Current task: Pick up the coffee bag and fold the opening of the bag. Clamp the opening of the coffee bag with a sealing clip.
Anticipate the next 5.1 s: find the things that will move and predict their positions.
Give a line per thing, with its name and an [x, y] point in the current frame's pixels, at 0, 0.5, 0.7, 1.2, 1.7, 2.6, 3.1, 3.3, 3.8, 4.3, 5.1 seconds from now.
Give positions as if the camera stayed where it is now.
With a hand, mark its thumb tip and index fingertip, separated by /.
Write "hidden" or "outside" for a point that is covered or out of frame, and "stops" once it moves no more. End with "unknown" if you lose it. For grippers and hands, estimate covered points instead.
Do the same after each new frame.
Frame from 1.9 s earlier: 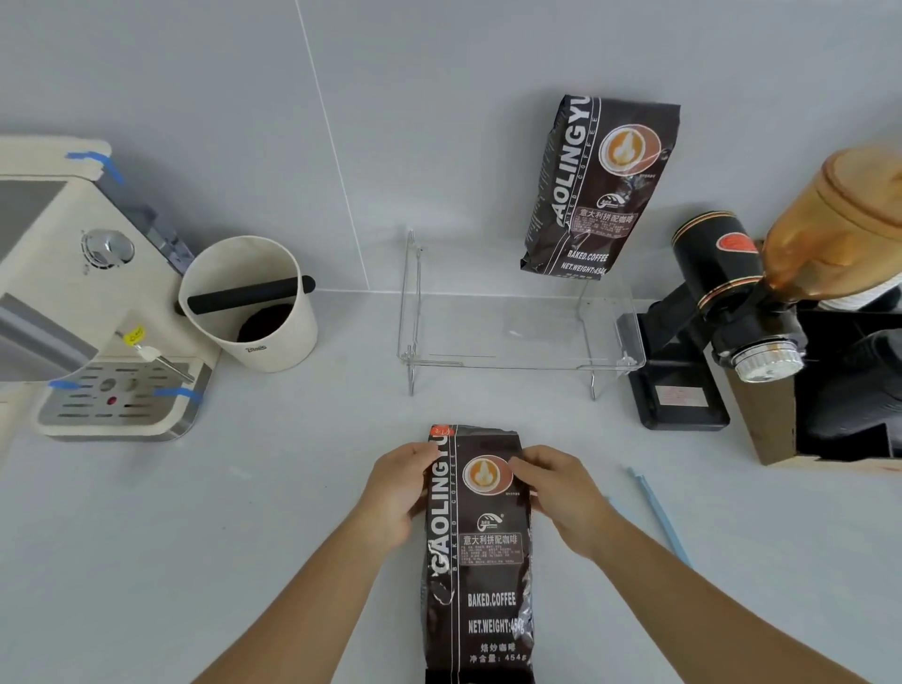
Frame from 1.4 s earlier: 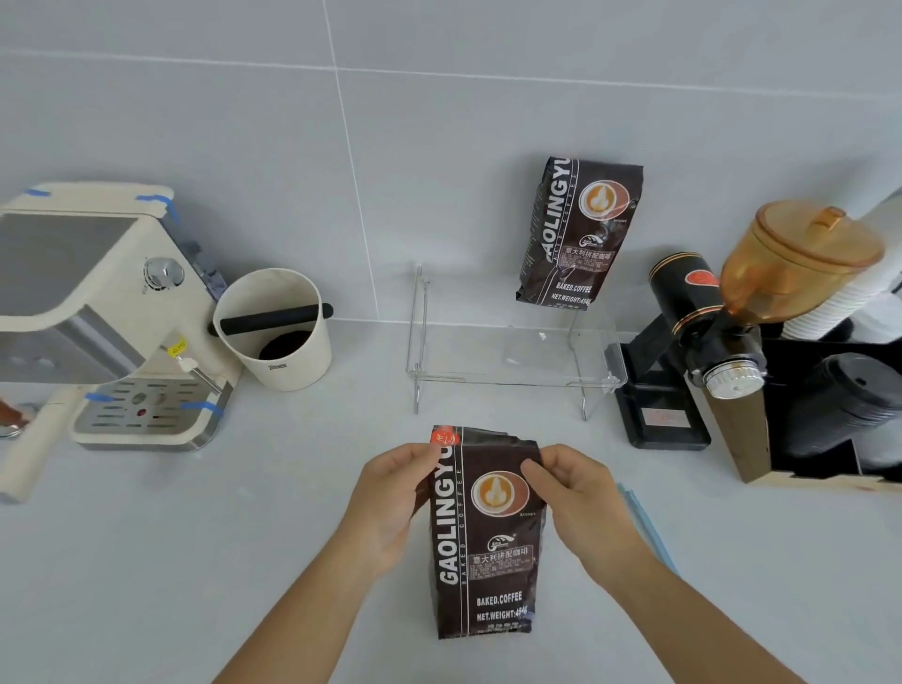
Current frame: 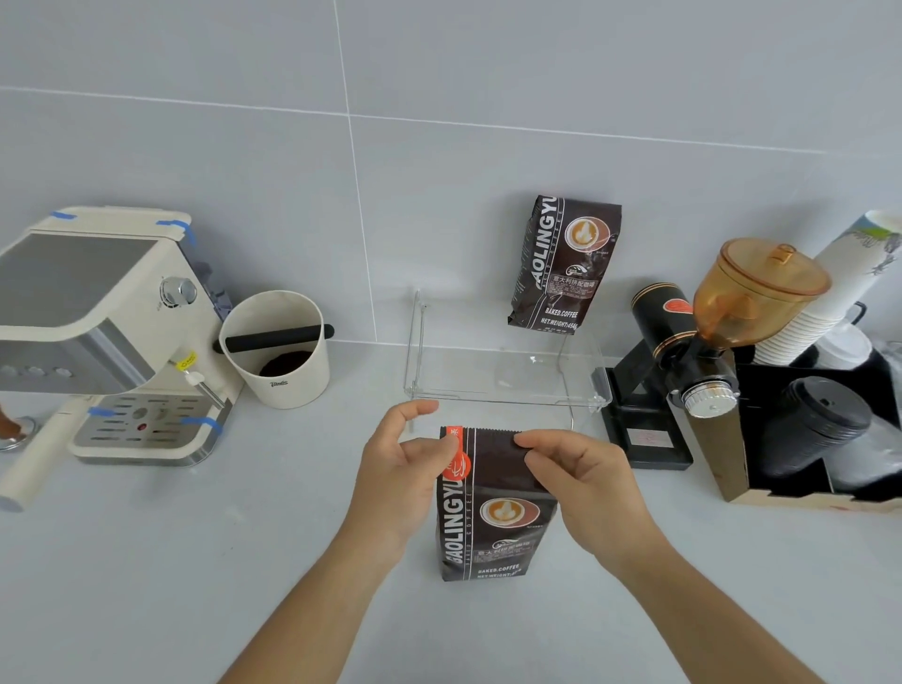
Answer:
dark brown coffee bag: [492, 508] [492, 515] [492, 517] [494, 519] [495, 523] [493, 531] [494, 527] stops
light blue sealing clip: [636, 566] [636, 566] [636, 566] [636, 566] [636, 566] [636, 566] [636, 566] [636, 566] [636, 566] [628, 551] [603, 487]
left hand: [453, 436]/[444, 414] [468, 466]/[468, 437] [469, 465]/[471, 456] [465, 467]/[470, 451] [480, 499]/[482, 464] [470, 487]/[465, 497] [454, 484]/[462, 485] [452, 485]/[461, 486] [447, 492]/[462, 495] [447, 495]/[469, 494] [448, 491]/[467, 487]
right hand: [528, 457]/[514, 442] [509, 465]/[504, 456] [510, 466]/[505, 467] [516, 465]/[517, 460] [514, 466]/[507, 467] [520, 496]/[510, 494] [532, 479]/[524, 481] [538, 483]/[528, 482] [645, 532]/[643, 529] [643, 587]/[643, 575] [622, 526]/[624, 527]

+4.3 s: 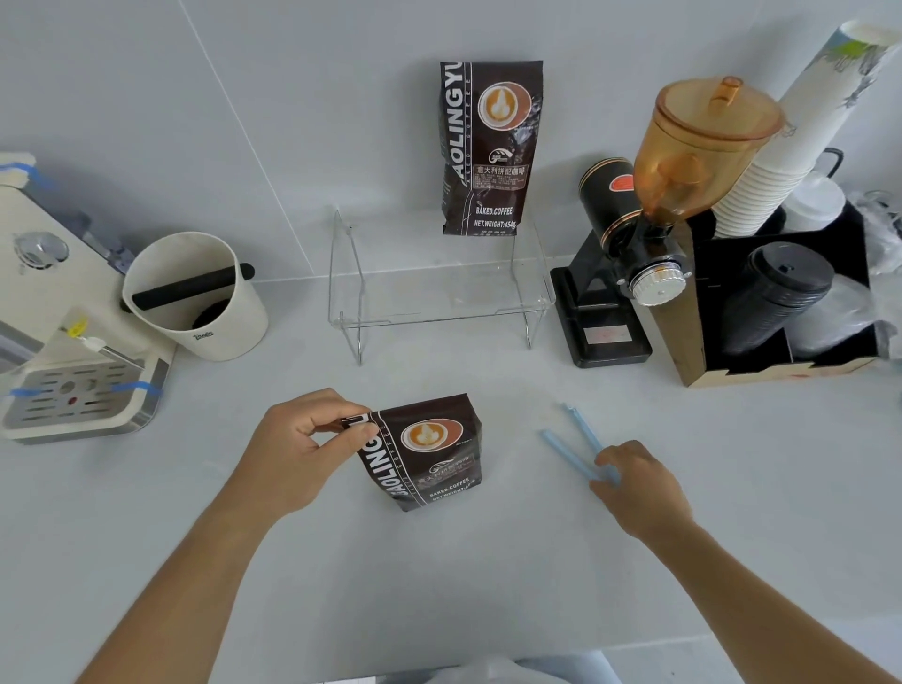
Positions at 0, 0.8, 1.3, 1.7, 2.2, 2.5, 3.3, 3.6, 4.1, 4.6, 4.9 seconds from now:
dark brown coffee bag: [424, 450] [422, 451] [416, 447] [417, 451] [414, 450] [414, 449] [414, 449] [415, 449] [411, 455] [408, 462] [412, 464]
light blue sealing clip: [584, 448] [537, 395] [475, 391] [450, 396] [410, 403] [408, 407] [395, 403] [392, 406] [382, 417] [376, 428] [381, 431]
left hand: [367, 427]/[381, 424] [370, 422]/[382, 416] [370, 414]/[378, 407] [366, 416]/[370, 389] [357, 412]/[367, 391] [359, 411]/[367, 403] [362, 409]/[362, 401] [365, 407]/[364, 403] [355, 441]/[352, 401] [340, 440]/[356, 415] [344, 440]/[353, 415]
right hand: [597, 480]/[597, 468] [560, 429]/[560, 430] [520, 411]/[509, 394] [492, 408]/[479, 388] [451, 407]/[452, 373] [451, 412]/[437, 374] [452, 411]/[443, 374] [453, 408]/[439, 379] [455, 411]/[441, 387] [457, 418]/[442, 395] [459, 423]/[444, 400]

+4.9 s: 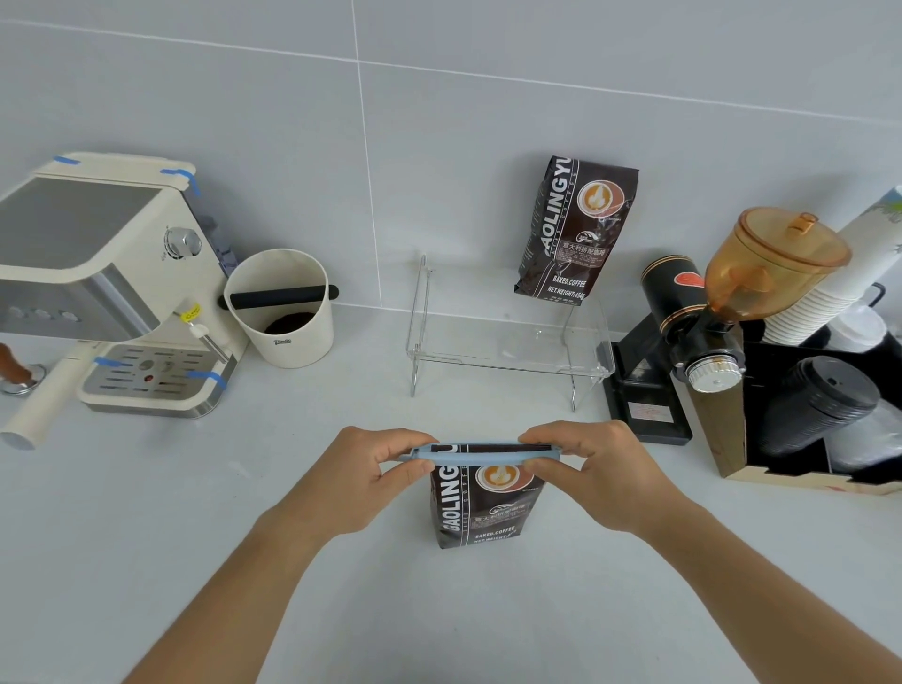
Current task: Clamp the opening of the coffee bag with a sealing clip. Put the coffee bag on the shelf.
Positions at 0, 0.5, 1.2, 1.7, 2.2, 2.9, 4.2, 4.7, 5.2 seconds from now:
dark brown coffee bag: [485, 495] [483, 493] [484, 493] [482, 495] [481, 484] [483, 387] [475, 210] [473, 221] [475, 219]
light blue sealing clip: [481, 456] [480, 452] [482, 453] [477, 457] [477, 430] [479, 298] [471, 139] [469, 161] [471, 155]
left hand: [426, 460]/[439, 438] [424, 454]/[439, 439] [456, 458]/[464, 447] [455, 515]/[454, 461] [451, 522]/[446, 475] [444, 423]/[445, 378] [449, 233]/[454, 208] [451, 251]/[449, 216] [448, 253]/[444, 221]
right hand: [531, 465]/[520, 441] [527, 464]/[520, 443] [523, 462]/[515, 439] [517, 511]/[506, 452] [512, 513]/[507, 471] [516, 408]/[511, 377] [502, 235]/[491, 207] [496, 247]/[489, 216] [495, 252]/[497, 214]

